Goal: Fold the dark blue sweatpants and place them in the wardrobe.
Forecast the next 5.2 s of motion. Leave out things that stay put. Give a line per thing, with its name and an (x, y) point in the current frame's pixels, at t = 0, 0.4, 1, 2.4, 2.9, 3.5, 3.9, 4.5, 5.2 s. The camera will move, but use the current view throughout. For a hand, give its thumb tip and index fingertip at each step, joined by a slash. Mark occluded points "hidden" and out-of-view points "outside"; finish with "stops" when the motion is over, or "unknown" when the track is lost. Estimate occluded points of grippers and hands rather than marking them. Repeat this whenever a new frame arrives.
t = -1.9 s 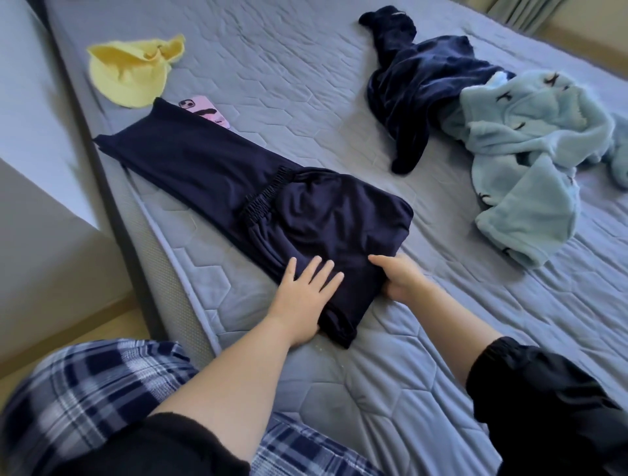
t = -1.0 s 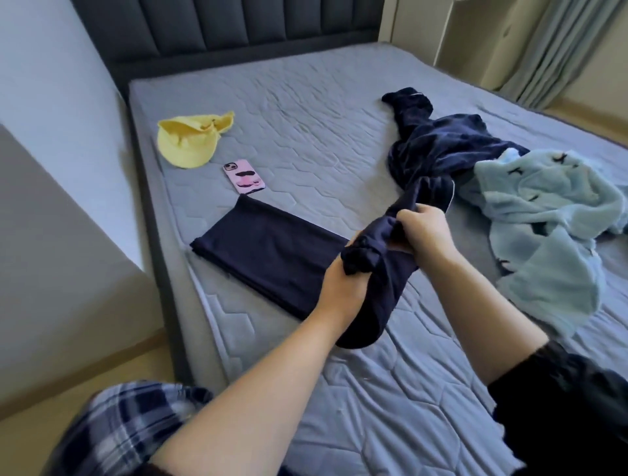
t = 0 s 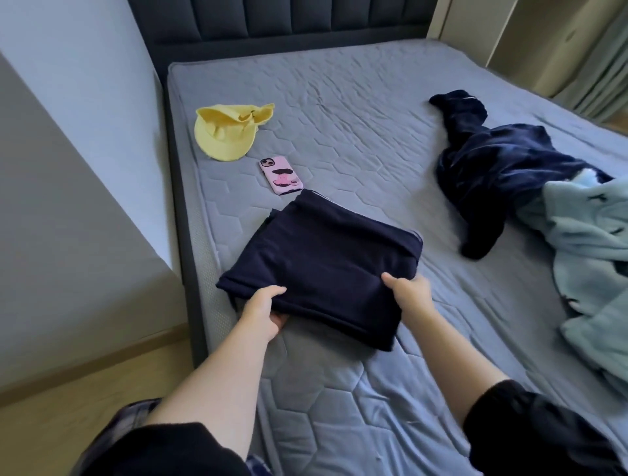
dark blue sweatpants: (326, 267) (391, 294) (382, 300) (363, 327) (359, 331) (361, 328) (357, 328) (355, 326) (387, 360)
left hand: (286, 287)/(281, 281) (308, 291)/(302, 286) (302, 304)/(295, 307) (340, 320)/(339, 293) (340, 318)/(332, 302) (334, 302)/(330, 299) (312, 296)/(314, 311) (351, 329)/(349, 293) (338, 285)/(312, 256)
right hand: (379, 276)/(386, 274) (444, 303)/(448, 297) (434, 292)/(440, 297) (353, 248)/(352, 242) (316, 246)/(322, 250) (316, 226)/(329, 237) (345, 299)/(330, 276) (387, 339)/(387, 304) (430, 361)/(402, 332)

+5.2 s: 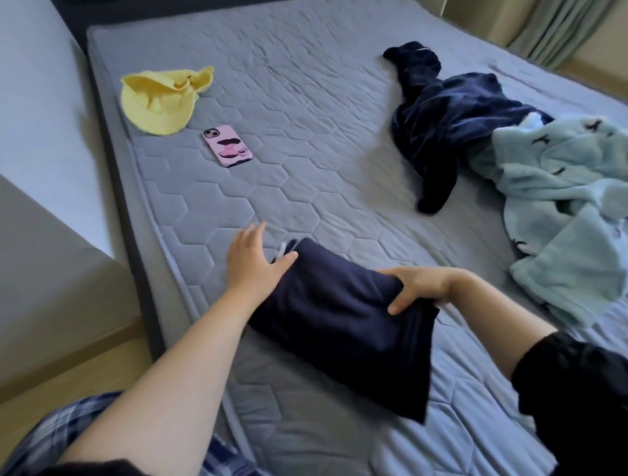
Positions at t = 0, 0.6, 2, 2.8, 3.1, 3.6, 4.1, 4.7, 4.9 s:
left hand: (291, 255)/(263, 228) (305, 302)/(295, 287) unknown
right hand: (386, 316)/(359, 293) (395, 312)/(390, 309) unknown

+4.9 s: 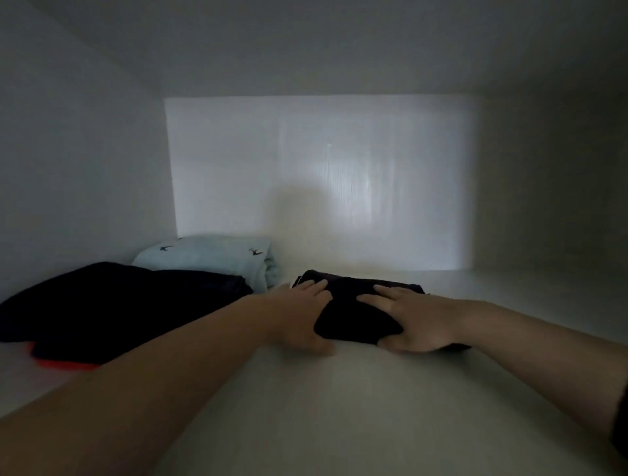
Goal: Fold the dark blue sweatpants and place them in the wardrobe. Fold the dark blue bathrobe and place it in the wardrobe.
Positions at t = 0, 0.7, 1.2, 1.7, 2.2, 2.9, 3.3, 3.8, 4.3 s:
dark blue sweatpants: (358, 312) (327, 270) (331, 270) (341, 310) (341, 310) hidden hidden hidden hidden
left hand: (333, 345)/(333, 289) (308, 290)/(311, 261) (318, 292)/(311, 265) (376, 359)/(363, 309) unknown
right hand: (375, 341)/(356, 293) (338, 288)/(331, 262) (337, 288)/(339, 263) (420, 352)/(427, 329) unknown

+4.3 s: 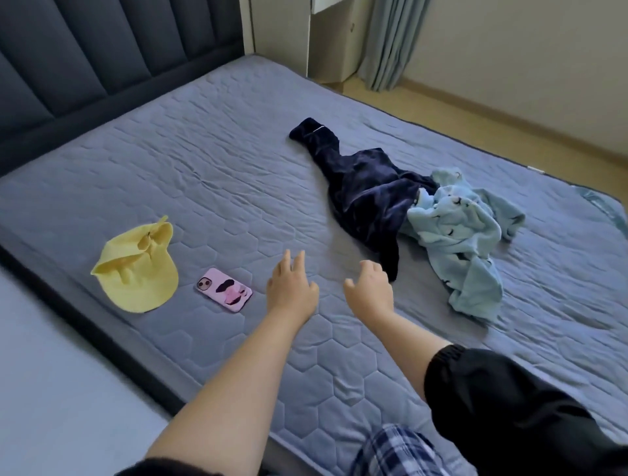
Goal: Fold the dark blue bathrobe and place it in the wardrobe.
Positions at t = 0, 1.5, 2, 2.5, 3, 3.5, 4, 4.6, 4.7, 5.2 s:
dark blue plush bathrobe: (371, 194) (371, 208) (388, 237) (394, 233) (392, 264) (354, 300) (346, 352) (333, 389) (332, 387) (336, 384)
left hand: (308, 281)/(298, 248) (347, 301)/(330, 273) (343, 315)/(339, 316) (402, 266)/(398, 262) (399, 286)/(399, 274) (368, 329)/(355, 310) (356, 358)/(339, 341) (328, 433)/(282, 446) (328, 440)/(281, 470) outside
right hand: (351, 279)/(360, 266) (362, 273)/(361, 261) (386, 310)/(378, 309) (420, 267)/(415, 250) (405, 260)/(384, 236) (381, 259)/(398, 271) (366, 296)/(361, 303) (363, 411)/(331, 363) (362, 400)/(332, 364) (367, 330)/(369, 301)

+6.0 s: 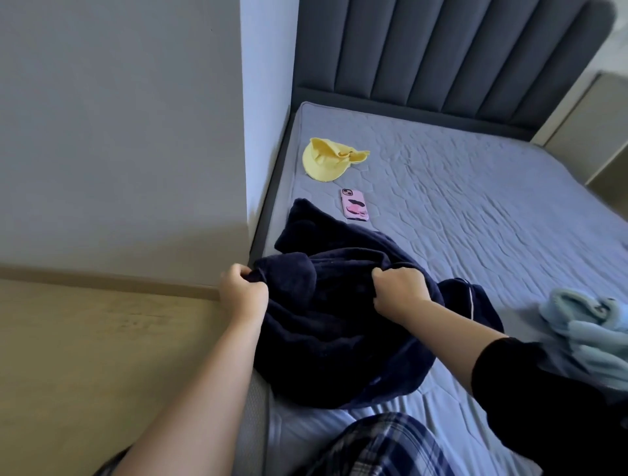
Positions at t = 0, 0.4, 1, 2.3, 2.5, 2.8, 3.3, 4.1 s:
dark blue plush bathrobe: (343, 314) (346, 319) (353, 308) (490, 164) outside outside outside (489, 117)
left hand: (253, 285)/(253, 278) (287, 275)/(275, 296) (299, 294)/(294, 285) outside unknown
right hand: (377, 289)/(378, 279) (373, 309)/(379, 282) (425, 273)/(432, 257) (627, 27)/outside outside unknown

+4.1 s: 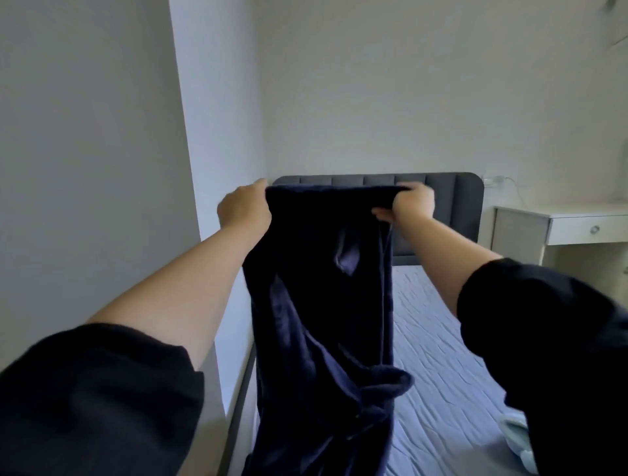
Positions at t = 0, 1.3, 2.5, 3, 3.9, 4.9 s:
dark blue plush bathrobe: (326, 329) (332, 264) (345, 458) outside outside (348, 328)
left hand: (249, 200)/(260, 197) (212, 127)/(220, 110) (287, 438)/(277, 432) outside (336, 457)/(334, 413) (287, 199)/(274, 168)
right hand: (393, 203)/(391, 192) (437, 118)/(426, 111) (335, 442)/(336, 436) (360, 399)/(356, 391) (385, 446)/(377, 445) (386, 247)/(386, 246)

